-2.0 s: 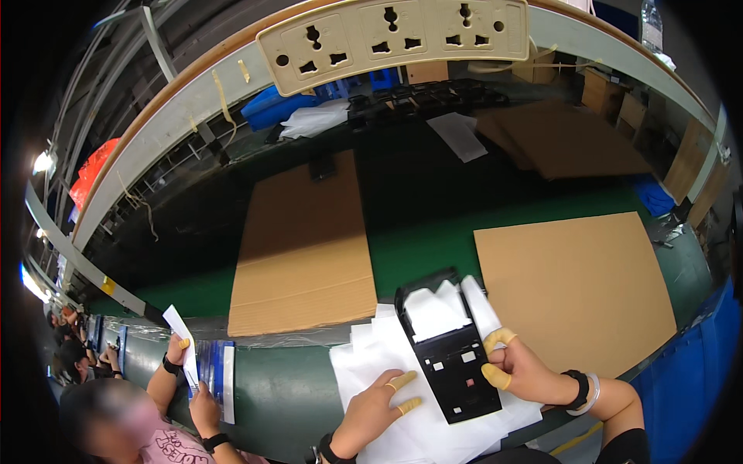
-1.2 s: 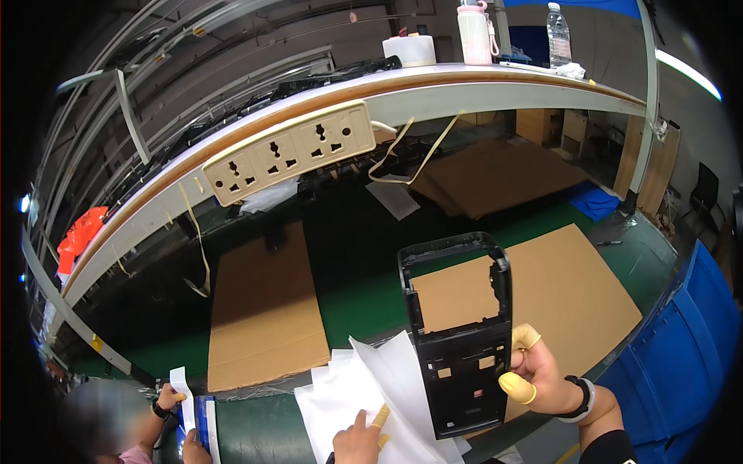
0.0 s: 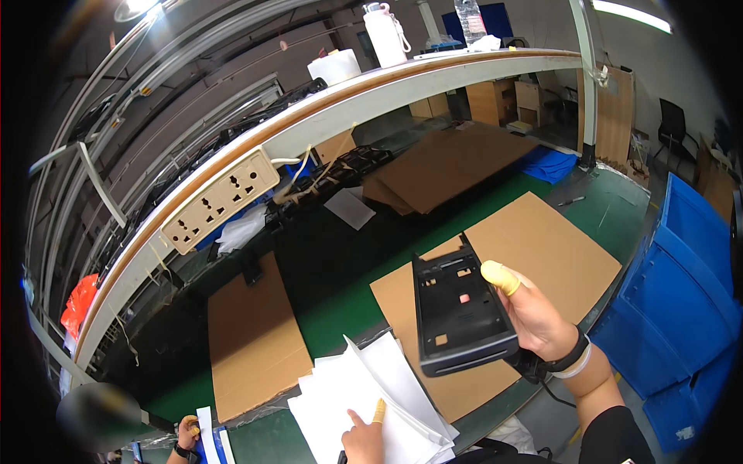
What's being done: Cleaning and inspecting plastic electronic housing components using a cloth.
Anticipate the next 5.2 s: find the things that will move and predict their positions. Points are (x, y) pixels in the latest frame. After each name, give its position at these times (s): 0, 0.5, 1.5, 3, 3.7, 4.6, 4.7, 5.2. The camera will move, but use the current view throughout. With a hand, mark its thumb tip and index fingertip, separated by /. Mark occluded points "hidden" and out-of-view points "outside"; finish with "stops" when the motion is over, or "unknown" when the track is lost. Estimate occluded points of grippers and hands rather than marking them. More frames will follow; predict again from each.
black plastic housing: (460, 304) (457, 306) (386, 392) (395, 390) (394, 389) stops
small beige cleaning pad: hidden hidden hidden (391, 387) (386, 391) (378, 394) (378, 390) (381, 387)
left hand: (373, 428)/(380, 403) (376, 435)/(382, 420) (384, 436)/(380, 423) (413, 425)/(408, 406) (408, 420)/(399, 406) stops
right hand: (491, 267)/(471, 274) (488, 269)/(464, 276) (399, 389)/(400, 384) (396, 397)/(381, 385) (386, 403)/(382, 390) (379, 403)/(375, 388) stops

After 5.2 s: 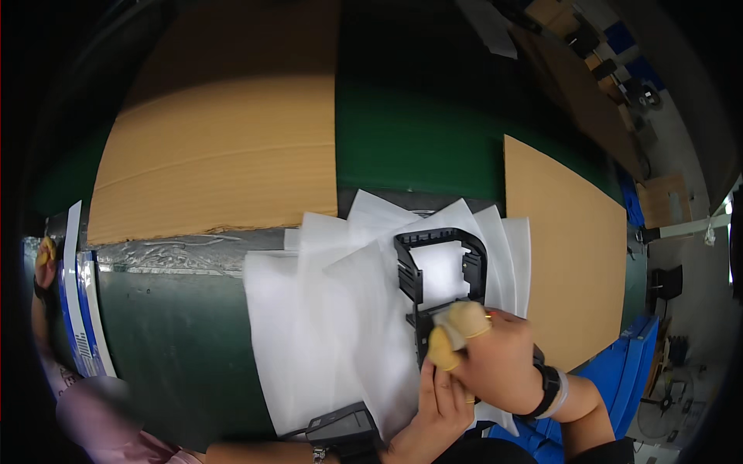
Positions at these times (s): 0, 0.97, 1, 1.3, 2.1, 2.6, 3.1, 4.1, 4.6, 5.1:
black plastic housing: (445, 311) (433, 308) (434, 306) (433, 301) (445, 314) (439, 308) (443, 310) (437, 305) (413, 304) (421, 290)
small beige cleaning pad: (453, 325) (443, 319) (430, 323) (424, 310) (459, 327) (448, 325) (454, 320) (437, 327) hidden hidden

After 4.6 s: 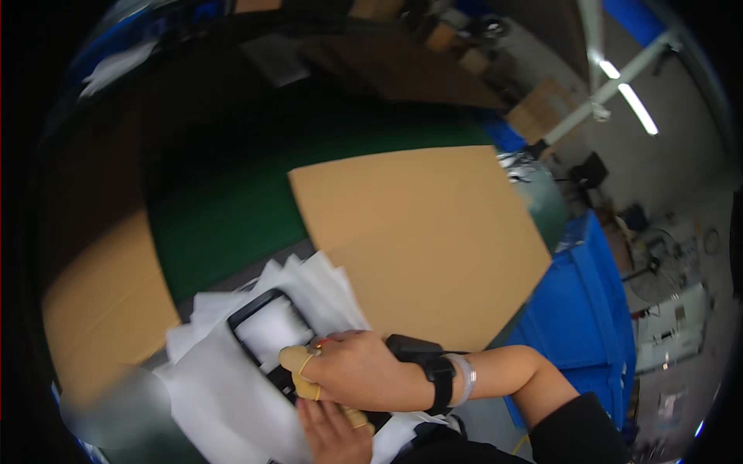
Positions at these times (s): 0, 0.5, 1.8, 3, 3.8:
black plastic housing: (293, 354) (297, 338) (317, 351) (288, 361) (402, 454)
left hand: (360, 418)/(338, 396) (362, 415)/(344, 394) (367, 410)/(348, 389) (257, 386)/(233, 369) outside
right hand: (315, 380)/(300, 363) (306, 376)/(301, 365) (316, 380)/(322, 366) (360, 391)/(348, 368) (368, 393)/(370, 378)

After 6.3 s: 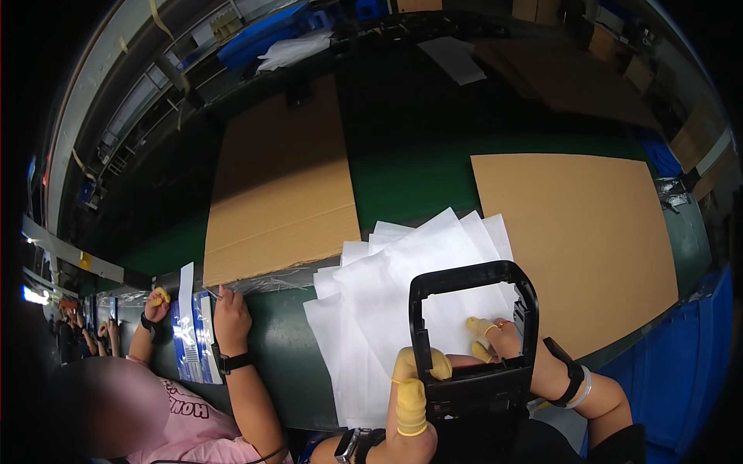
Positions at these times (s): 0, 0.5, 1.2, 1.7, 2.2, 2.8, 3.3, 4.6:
black plastic housing: (474, 371) (473, 372) (464, 362) (460, 362) (459, 362) (455, 354) (437, 342) (304, 248)
left hand: (464, 364)/(452, 346) (452, 376)/(436, 352) (479, 381)/(427, 351) (474, 381)/(424, 353) (475, 379)/(426, 355) (480, 377)/(433, 347) (455, 363)/(413, 337) (294, 232)/(274, 201)

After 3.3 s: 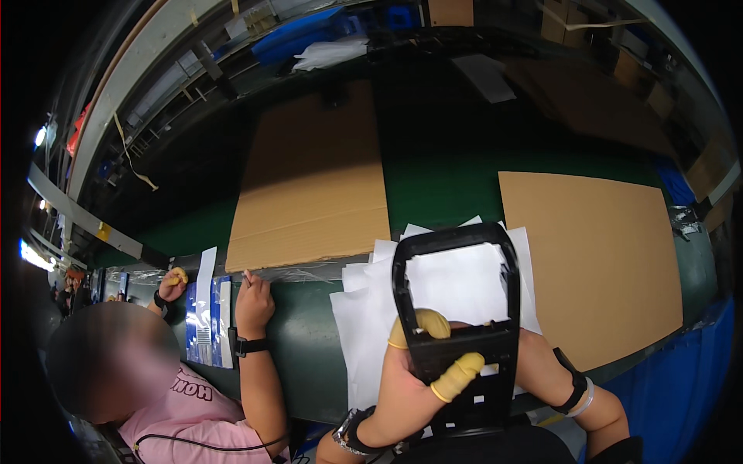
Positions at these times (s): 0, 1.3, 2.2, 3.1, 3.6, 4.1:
black plastic housing: (461, 339) (366, 230) (408, 269) (351, 296) (280, 325) (276, 348)
left hand: (476, 359)/(439, 332) (344, 223)/(324, 194) (381, 275)/(363, 236) (312, 275)/(328, 256) (248, 334)/(253, 305) (226, 362)/(241, 349)
right hand: (492, 355)/(503, 348) (493, 348)/(493, 330) (494, 350)/(493, 333) (503, 345)/(508, 341) unknown

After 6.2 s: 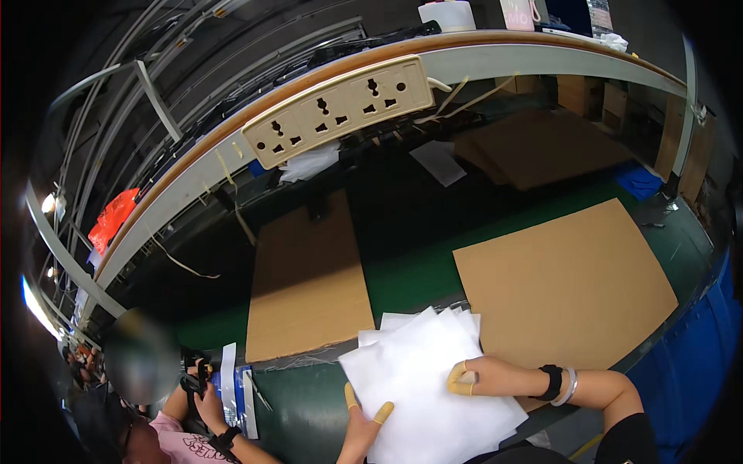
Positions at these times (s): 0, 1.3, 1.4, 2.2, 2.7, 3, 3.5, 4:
stack of white foam sheets: (427, 389) (309, 396) (308, 395) (308, 394) (294, 403) stops
small beige cleaning pad: (467, 377) (521, 354) (500, 355) (297, 384) (288, 391) (282, 395) stops
left hand: (388, 406)/(350, 385) (282, 401)/(256, 378) (292, 402)/(283, 383) (298, 412)/(266, 400) (311, 421)/(279, 397) (341, 427)/(313, 399) (317, 420)/(296, 399) (340, 431)/(307, 409)
right hand: (460, 388)/(458, 379) (515, 358)/(511, 355) (500, 364)/(492, 351) (308, 394)/(293, 380) (401, 396)/(375, 365) (568, 375)/(562, 343) (633, 300)/(638, 284) (651, 317)/(668, 301)

